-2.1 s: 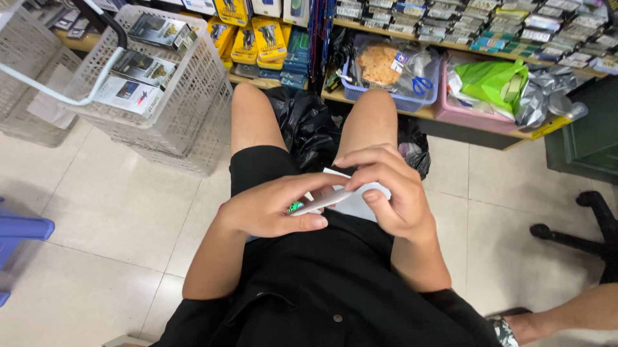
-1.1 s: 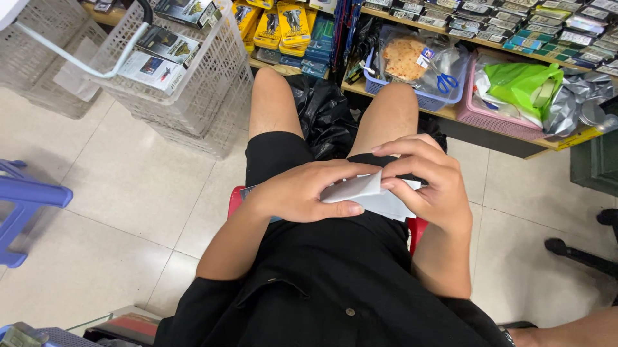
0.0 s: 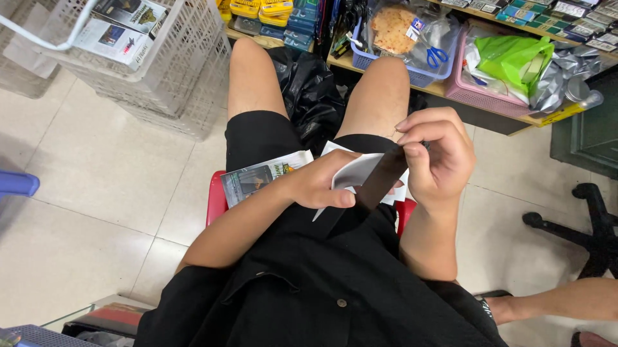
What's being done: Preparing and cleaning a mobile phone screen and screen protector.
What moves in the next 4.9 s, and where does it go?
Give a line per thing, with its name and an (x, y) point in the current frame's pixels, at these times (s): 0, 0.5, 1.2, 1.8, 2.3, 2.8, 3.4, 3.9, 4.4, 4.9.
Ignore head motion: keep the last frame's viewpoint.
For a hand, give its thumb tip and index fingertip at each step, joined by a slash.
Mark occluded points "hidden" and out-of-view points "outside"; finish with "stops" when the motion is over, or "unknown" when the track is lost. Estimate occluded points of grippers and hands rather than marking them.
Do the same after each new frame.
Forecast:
white paper sleeve: (352, 173) (246, 83) (286, 85) (300, 91) (358, 121) (349, 160) (338, 148) (328, 153) (326, 154) (321, 140)
black glass screen protector: (375, 185) (287, 112) (318, 110) (327, 121) (359, 158) (357, 175) (466, 145) (429, 133) (406, 128) (358, 130)
left hand: (359, 203)/(391, 174) (250, 98)/(330, 85) (282, 104)/(321, 116) (295, 107)/(341, 106) (344, 140)/(371, 167) (345, 160)/(350, 154) (332, 150)/(333, 138) (330, 149)/(332, 139) (337, 145)/(337, 136) (328, 133)/(329, 125)
right hand: (407, 138)/(409, 138) (336, 223)/(330, 173) (314, 233)/(283, 183) (355, 211)/(305, 154) (407, 147)/(386, 77) (392, 152)/(404, 138) (537, 158)/(558, 139) (471, 131)/(514, 121) (432, 142)/(478, 112) (377, 140)/(380, 121)

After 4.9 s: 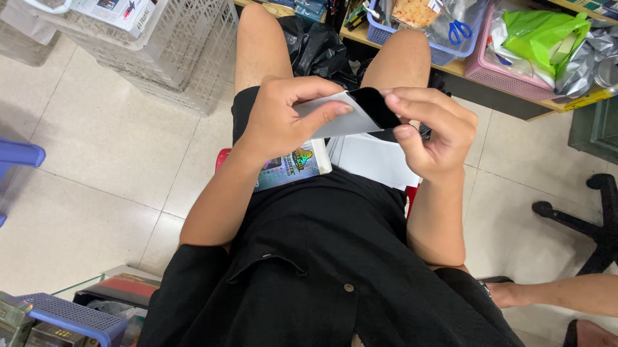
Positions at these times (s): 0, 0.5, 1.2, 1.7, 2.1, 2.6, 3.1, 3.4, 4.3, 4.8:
holographic screen protector box: (294, 165) (294, 165) (298, 148) (293, 147) (303, 151) (301, 146) (254, 221) stops
white paper sleeve: (335, 117) (346, 119) (385, 123) (395, 166) (328, 153) hidden hidden hidden hidden hidden
white paper sleeve: (377, 161) (377, 161) (377, 161) (377, 161) (377, 161) (405, 150) (368, 190) (354, 181) (361, 177) (368, 120)
left hand: (344, 109)/(345, 100) (350, 105)/(351, 96) (309, 176)/(314, 127) (310, 166)/(307, 133) (317, 178)/(314, 127) (316, 179)/(314, 110) (364, 223)/(399, 189) (352, 206)/(382, 153) (351, 195)/(376, 154) (362, 146)/(383, 125)
right hand: (398, 119)/(402, 97) (347, 140)/(364, 82) (405, 124)/(421, 119) (425, 181)/(484, 159) (401, 197)/(393, 134) (417, 161)/(439, 138) (400, 171)/(441, 153) (415, 139)/(408, 133) (404, 165)/(408, 153) (484, 141)/(476, 138)

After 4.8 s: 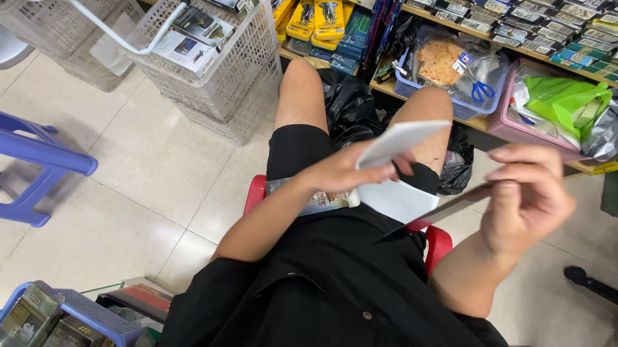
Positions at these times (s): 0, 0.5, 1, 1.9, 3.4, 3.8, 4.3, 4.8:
white paper sleeve: (401, 142) (391, 141) (322, 84) (353, 113) (385, 150) (385, 147) (378, 147) (378, 156)
black glass screen protector: (439, 212) (405, 172) (355, 119) (379, 146) (516, 171) (510, 156) (472, 149) (446, 148)
left hand: (390, 172)/(409, 157) (383, 182)/(420, 177) (327, 108)/(384, 109) (357, 129)/(390, 141) (376, 156)/(376, 141) (377, 154)/(375, 140) (376, 153)/(375, 138) (379, 154)/(381, 144)
right hand: (502, 172)/(495, 171) (448, 186)/(465, 139) (334, 216)/(324, 186) (406, 168)/(366, 131) (604, 199)/outside (584, 178)/outside (530, 147)/(570, 140) (484, 151)/(516, 144)

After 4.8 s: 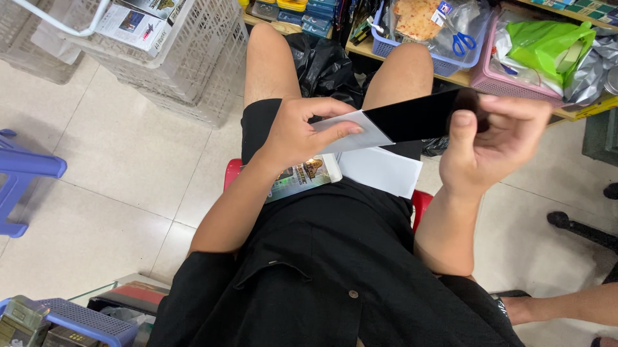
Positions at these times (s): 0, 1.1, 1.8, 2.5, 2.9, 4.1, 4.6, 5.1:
holographic screen protector box: (302, 176) (302, 176) (298, 146) (299, 164) (309, 161) (285, 210) stops
white paper sleeve: (350, 133) (387, 142) (399, 163) (340, 175) (330, 157) hidden hidden hidden
white paper sleeve: (382, 171) (382, 171) (382, 171) (382, 171) (385, 164) (366, 177) (373, 169) (370, 176)
left hand: (355, 129)/(357, 117) (334, 156)/(333, 133) (319, 170)/(304, 118) (322, 195)/(305, 144) (324, 192)/(315, 128) (358, 203)/(395, 160) (362, 198)/(397, 157) (363, 202)/(396, 161)
right hand: (465, 115)/(499, 104) (404, 146)/(419, 145) (425, 176)/(458, 165) (413, 211)/(408, 157) (399, 183)/(424, 146) (412, 158)/(414, 160) (387, 169)/(410, 149) (409, 170)/(398, 161)

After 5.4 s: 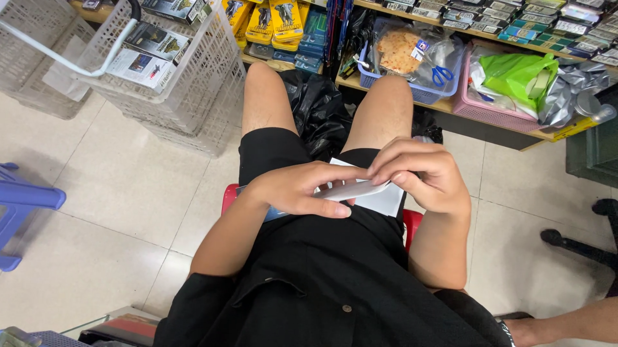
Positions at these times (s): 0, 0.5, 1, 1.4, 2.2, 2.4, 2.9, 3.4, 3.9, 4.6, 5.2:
white paper sleeve: (353, 190) (352, 183) (351, 182) (338, 165) (329, 141) (295, 100) (301, 99) (317, 114) (359, 155) (346, 158) (338, 153)
black glass screen protector: hidden (385, 173) (399, 166) (412, 161) (356, 153) (326, 115) (328, 118) (339, 136) (379, 162) (480, 150) (461, 136)
left hand: (344, 213)/(373, 177) (337, 204)/(373, 172) (343, 201)/(372, 170) (332, 184)/(358, 155) (328, 167)/(373, 153) (290, 117)/(346, 136) (297, 111)/(351, 114) (312, 124)/(348, 127) (354, 158)/(377, 172) (342, 157)/(342, 145) (340, 149)/(340, 128)
right hand: (389, 176)/(380, 176) (376, 179)/(391, 160) (375, 178)/(386, 165) (458, 152)/(461, 149) (388, 172)/(414, 115) (338, 204)/(342, 161) (304, 230)/(294, 185) (356, 195)/(319, 143) (400, 140)/(401, 117) (551, 164)/(583, 151) (509, 146)/(549, 133)

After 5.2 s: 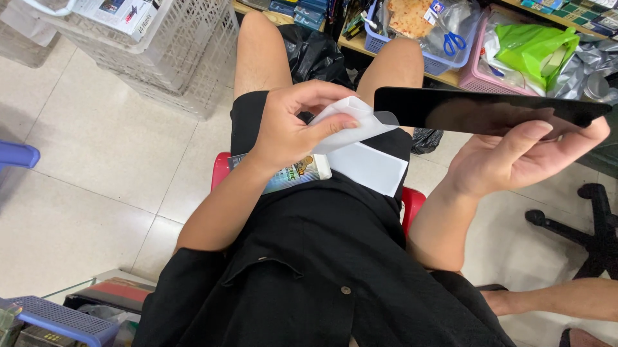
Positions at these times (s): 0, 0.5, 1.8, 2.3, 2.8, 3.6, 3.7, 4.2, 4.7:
holographic screen protector box: (295, 173) (295, 173) (295, 173) (296, 163) (290, 143) (282, 146) (284, 144) (312, 152) (302, 153)
white paper sleeve: (348, 125) (350, 128) (362, 130) (400, 112) (397, 136) (346, 145) (351, 143) (329, 145) hidden
black glass screen protector: (488, 113) (455, 106) hidden hidden hidden hidden hidden hidden hidden
white paper sleeve: (369, 168) (369, 168) (369, 168) (369, 168) (369, 168) (369, 168) (369, 168) (369, 168) (409, 148)
left hand: (352, 121)/(353, 96) (352, 122)/(354, 99) (367, 130)/(371, 114) (303, 184)/(313, 141) (300, 159)/(291, 100) (300, 160)/(279, 99) (299, 159)/(282, 100) (316, 176)/(313, 110) (311, 177)/(310, 115)
right hand: (542, 127)/(591, 115) (501, 110)/(539, 98) (357, 140)/(366, 101) (412, 108)/(434, 102) (430, 142)/(469, 133) (371, 148)/(390, 126) (377, 145)/(397, 127) (379, 160)/(403, 118) (437, 149)/(462, 135)

